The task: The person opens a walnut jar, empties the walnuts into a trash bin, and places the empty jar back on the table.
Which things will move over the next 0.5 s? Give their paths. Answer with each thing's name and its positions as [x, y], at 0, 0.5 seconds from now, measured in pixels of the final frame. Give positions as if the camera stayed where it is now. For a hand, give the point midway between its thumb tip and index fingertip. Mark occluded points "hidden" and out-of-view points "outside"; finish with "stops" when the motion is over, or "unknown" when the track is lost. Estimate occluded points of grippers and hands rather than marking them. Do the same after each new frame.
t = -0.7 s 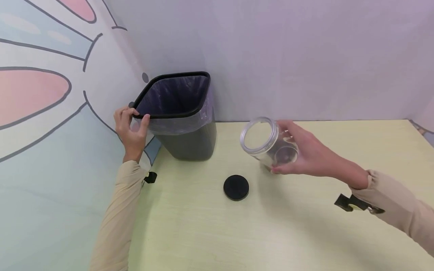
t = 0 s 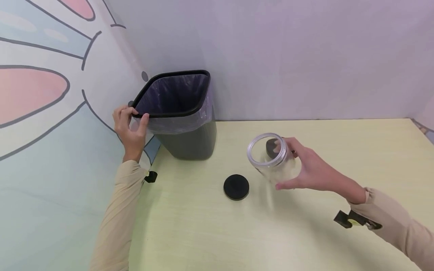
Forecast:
empty clear jar with a silver rim: [273, 160] [276, 174]
right hand: [279, 169] [280, 181]

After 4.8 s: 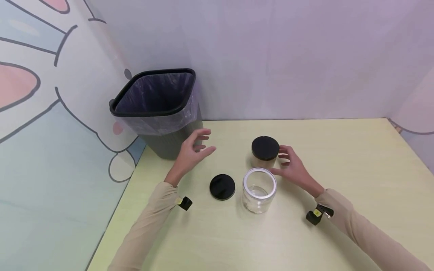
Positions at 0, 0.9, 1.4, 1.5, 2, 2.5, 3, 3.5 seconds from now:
clear jar of walnuts: [264, 158] [263, 156] [262, 151] [262, 151] [261, 148] [258, 148] stops
round black walnut jar lid: [265, 148] [261, 148] [257, 144] [256, 144] [252, 144] [247, 144] stops
left hand: [212, 139] [227, 143] [238, 141] [241, 141] [250, 141] [255, 144] stops
right hand: [275, 159] [265, 156] [263, 152] [263, 151] [259, 151] [257, 151] stops

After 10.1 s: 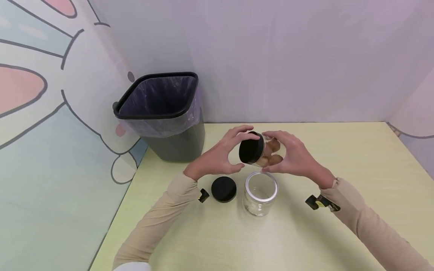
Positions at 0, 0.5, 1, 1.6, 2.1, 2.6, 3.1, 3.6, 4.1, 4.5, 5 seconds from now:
round black walnut jar lid: [251, 148] [252, 147] [253, 147] [250, 151] [246, 147] [241, 146] [236, 146] [232, 147] [231, 150] [230, 153] [232, 157]
left hand: [252, 153] [254, 153] [256, 147] [254, 153] [251, 146] [246, 146] [242, 145] [239, 146] [238, 150] [236, 153] [237, 157]
right hand: [265, 154] [266, 154] [267, 155] [265, 156] [266, 156] [268, 154] [270, 151] stops

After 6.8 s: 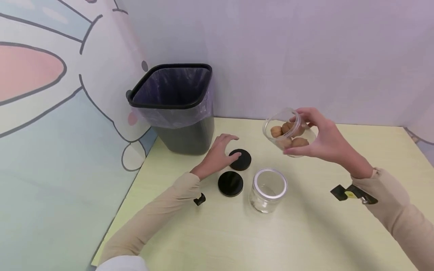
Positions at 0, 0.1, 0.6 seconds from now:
clear jar of walnuts: [288, 133] [288, 131] [284, 124]
left hand: [241, 146] [237, 144] [221, 135]
right hand: [294, 133] [293, 131] [290, 125]

